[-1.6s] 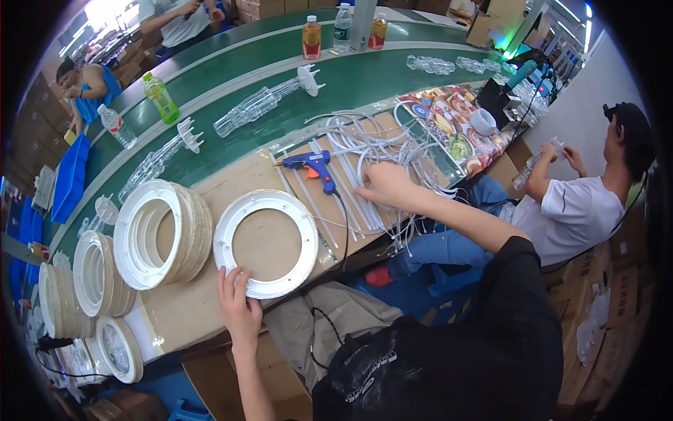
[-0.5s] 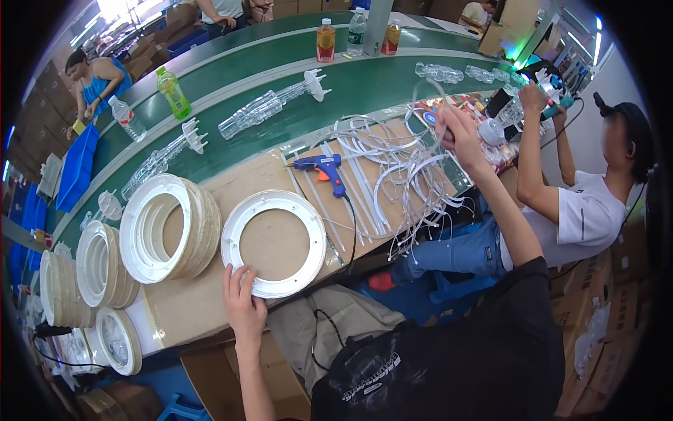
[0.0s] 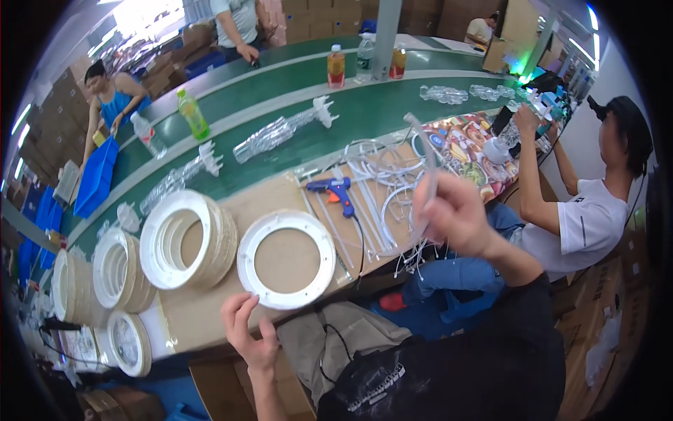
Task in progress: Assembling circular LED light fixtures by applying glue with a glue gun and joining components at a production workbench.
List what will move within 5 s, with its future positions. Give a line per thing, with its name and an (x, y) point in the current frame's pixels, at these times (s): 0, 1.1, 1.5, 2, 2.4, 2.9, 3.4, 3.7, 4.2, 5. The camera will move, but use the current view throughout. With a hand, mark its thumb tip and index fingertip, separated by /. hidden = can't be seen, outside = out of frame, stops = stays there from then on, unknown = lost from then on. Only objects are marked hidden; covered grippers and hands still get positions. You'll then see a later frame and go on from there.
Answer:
white LED strip with wires: (430, 174) (307, 281) (264, 254) (281, 215) (287, 219) stops
left hand: (267, 318)/(259, 296) (263, 329)/(257, 328) (220, 321)/(223, 317) (232, 284)/(233, 278) (246, 265)/(243, 250) (247, 267)/(245, 253) (250, 265)/(248, 251) (251, 263)/(249, 250) (249, 274)/(247, 253) (256, 285)/(250, 260)
right hand: (426, 205)/(420, 210) (358, 256)/(354, 219) (334, 303)/(315, 311) (354, 245)/(342, 249) (336, 241)/(329, 230) (338, 245)/(331, 234) stops

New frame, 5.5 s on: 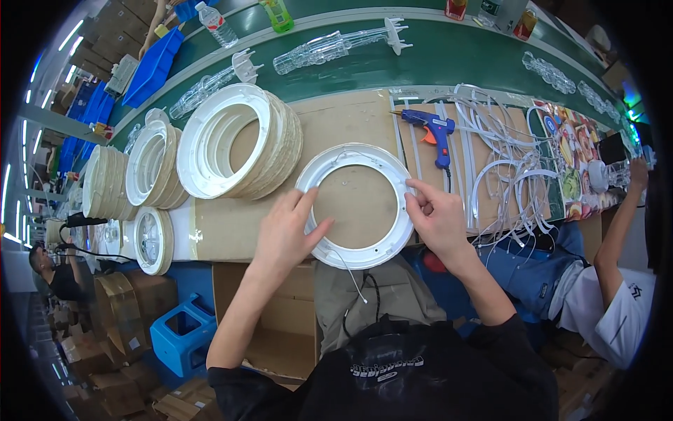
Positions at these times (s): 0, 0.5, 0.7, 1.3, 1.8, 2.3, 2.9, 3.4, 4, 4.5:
left hand: (323, 227)/(310, 196) (323, 241)/(326, 184) (324, 242)/(323, 189) (324, 238)/(325, 192) (331, 249)/(326, 201) (332, 250)/(325, 201) (329, 252)/(326, 198) (328, 252)/(328, 192) (317, 236)/(311, 193) (305, 219)/(301, 198)
right hand: (407, 198)/(408, 186) (408, 199)/(409, 182) (411, 203)/(412, 184) (413, 198)/(416, 184) (411, 197)/(412, 184) (403, 206)/(412, 195) (412, 236)/(399, 197) (410, 236)/(396, 205) (428, 176)/(435, 155) (441, 146)/(456, 148)

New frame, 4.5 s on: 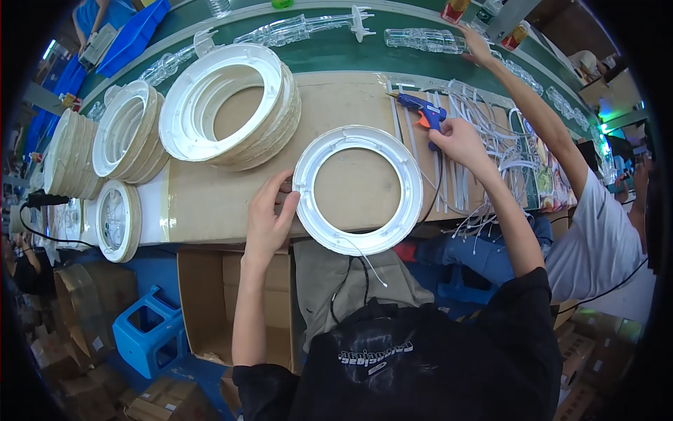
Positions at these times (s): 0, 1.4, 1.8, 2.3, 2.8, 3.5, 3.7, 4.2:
blue hot glue gun: (427, 112) (483, 130) (504, 150) (387, 165) (383, 151) stops
left hand: (297, 195)/(293, 173) (280, 207)/(283, 195) (276, 195)/(273, 177) (289, 185)/(285, 175) (294, 185)/(292, 175) stops
right hand: (433, 134)/(445, 138) (476, 149)/(473, 141) (493, 163)/(481, 151) (389, 189)/(379, 176) (388, 166)/(384, 165) stops

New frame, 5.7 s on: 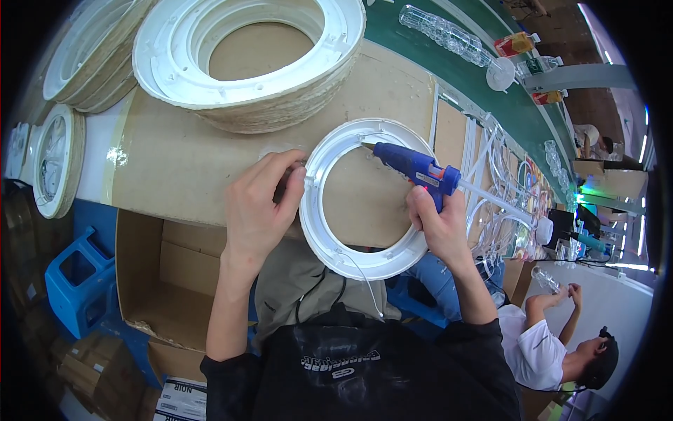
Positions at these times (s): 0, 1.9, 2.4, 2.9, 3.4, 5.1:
blue hot glue gun: (419, 171) (392, 204) (405, 241) (402, 243) (405, 239) (441, 275)
left hand: (301, 170)/(301, 155) (303, 167)/(300, 158) (301, 166)/(299, 155) (302, 166)/(299, 154) (301, 166)/(299, 153) (286, 159)/(287, 147)
right hand: (417, 185)/(409, 183) (394, 225)/(385, 220) (416, 258)/(398, 255) (410, 257)/(399, 257) (412, 254)/(402, 252) (436, 290)/(429, 277)

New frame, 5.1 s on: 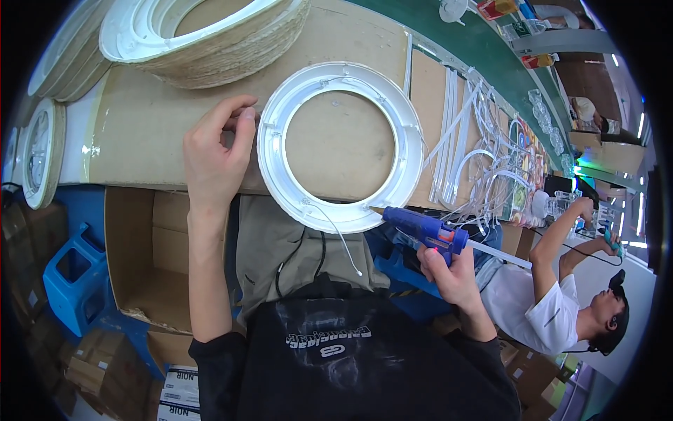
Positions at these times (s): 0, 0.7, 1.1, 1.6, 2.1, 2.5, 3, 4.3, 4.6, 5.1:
blue hot glue gun: (429, 232) (428, 234) (457, 195) (454, 185) (456, 187) (455, 189) (468, 162) (446, 122) stops
right hand: (424, 249)/(416, 235) (425, 251)/(417, 238) (454, 212)/(442, 208) (452, 200)/(442, 197) (454, 203)/(445, 201) (452, 205)/(446, 203) (467, 178)/(453, 173) (443, 135)/(434, 141) stops

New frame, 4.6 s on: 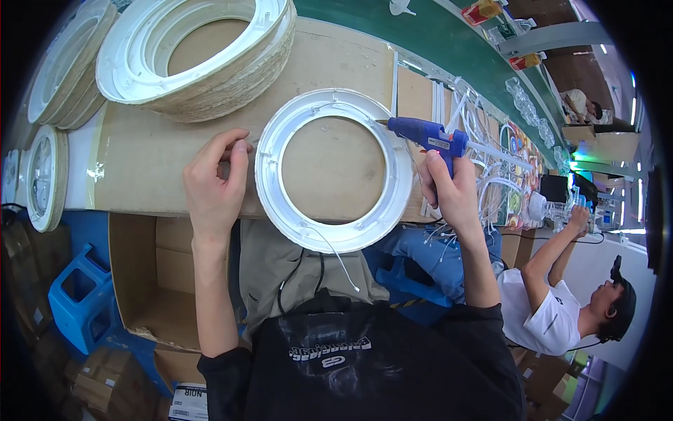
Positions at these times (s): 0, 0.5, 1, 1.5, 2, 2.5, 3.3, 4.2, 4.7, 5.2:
white plastic ring housing: (333, 171) (333, 171) (338, 172) (217, 230) hidden (64, 54) hidden hidden hidden hidden
white LED strip with wires: (336, 108) (336, 108) (334, 115) (210, 135) hidden hidden hidden hidden hidden hidden
blue hot glue gun: (431, 138) (432, 136) (457, 147) (436, 141) (434, 138) (435, 139) (437, 141) (502, 198) (498, 197) (492, 190)
white plastic ring housing: (191, 42) (191, 42) (191, 42) (191, 42) (191, 42) (191, 42) (185, 27) (356, 89) (326, 136) (322, 136)
left hand: (240, 144)/(242, 134) (238, 140)/(240, 130) (269, 165)/(269, 141) (137, 216)/(139, 188) unknown
right hand: (428, 153)/(421, 159) (431, 151)/(422, 158) (459, 156)/(445, 142) (444, 156)/(432, 147) (441, 152)/(426, 148) (437, 152)/(422, 149) (437, 152)/(418, 149) (502, 215)/(486, 193) (497, 217)/(477, 189) (496, 210)/(476, 177)

